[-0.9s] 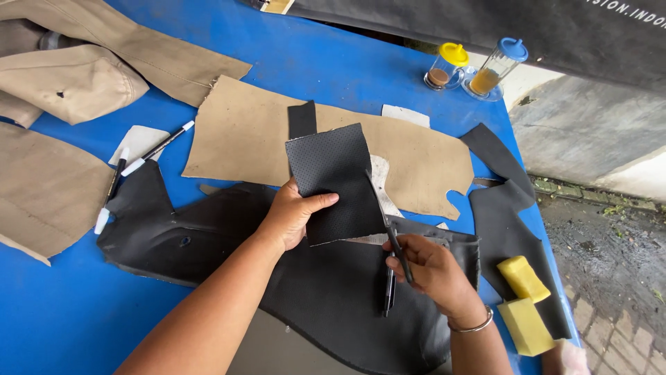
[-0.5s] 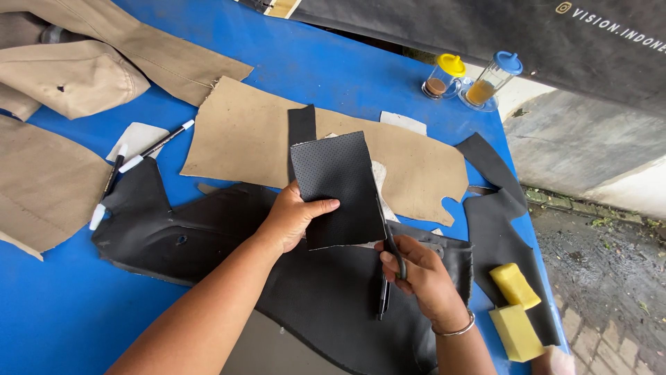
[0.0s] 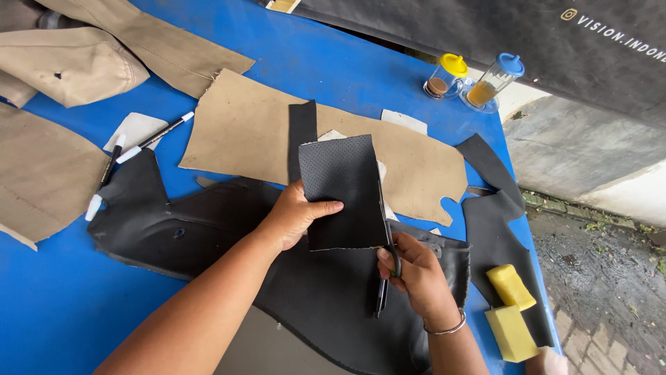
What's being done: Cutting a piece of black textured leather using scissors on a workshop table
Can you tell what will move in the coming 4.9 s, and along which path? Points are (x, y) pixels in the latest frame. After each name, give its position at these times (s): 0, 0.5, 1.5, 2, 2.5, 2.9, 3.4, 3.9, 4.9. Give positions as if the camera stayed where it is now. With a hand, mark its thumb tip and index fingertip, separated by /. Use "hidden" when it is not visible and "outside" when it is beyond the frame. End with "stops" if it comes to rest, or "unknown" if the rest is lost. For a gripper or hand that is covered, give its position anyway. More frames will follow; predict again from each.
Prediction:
black textured leather piece: (342, 193) (345, 196) (354, 207) (355, 233) (351, 253) (349, 260) (348, 266) (392, 222) (336, 186)
black-handled scissors: (388, 231) (390, 227) (399, 224) (421, 230) (420, 254) (414, 256) (417, 231) (451, 216) (390, 227)
left hand: (342, 206)/(338, 182) (344, 211)/(343, 186) (349, 225)/(350, 194) (347, 210)/(356, 204) (351, 219)/(355, 225) (350, 225)/(358, 228) (354, 231)/(363, 233) (337, 210)/(346, 212) (334, 193)/(328, 170)
right hand: (380, 250)/(378, 252) (382, 250)/(380, 250) (390, 247)/(390, 248) (432, 261)/(410, 248) (432, 285)/(414, 270) (420, 283)/(404, 270) (423, 263)/(405, 247) (413, 233)/(427, 233) (384, 252)/(377, 248)

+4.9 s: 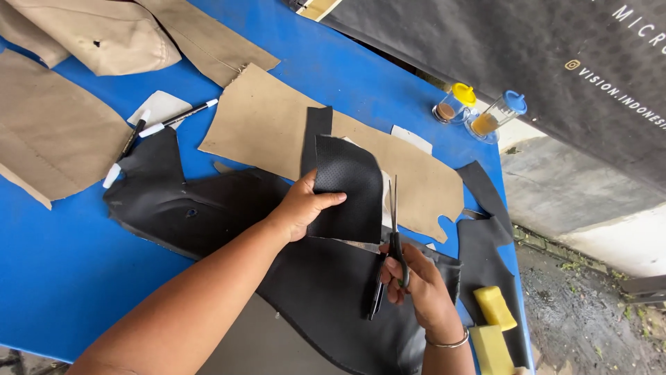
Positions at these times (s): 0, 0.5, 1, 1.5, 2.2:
black textured leather piece: (348, 191) (351, 190) (336, 183) (344, 188) (349, 196)
black-handled scissors: (395, 235) (391, 240) (369, 241) (376, 240) (382, 238)
left hand: (345, 197)/(342, 174) (347, 193)/(343, 167) (330, 188)/(329, 161) (339, 198)/(341, 171) (344, 211)/(346, 185)
right hand: (388, 258)/(380, 253) (388, 263)/(373, 255) (366, 262)/(352, 259) (363, 258)/(357, 252) (369, 256)/(367, 256)

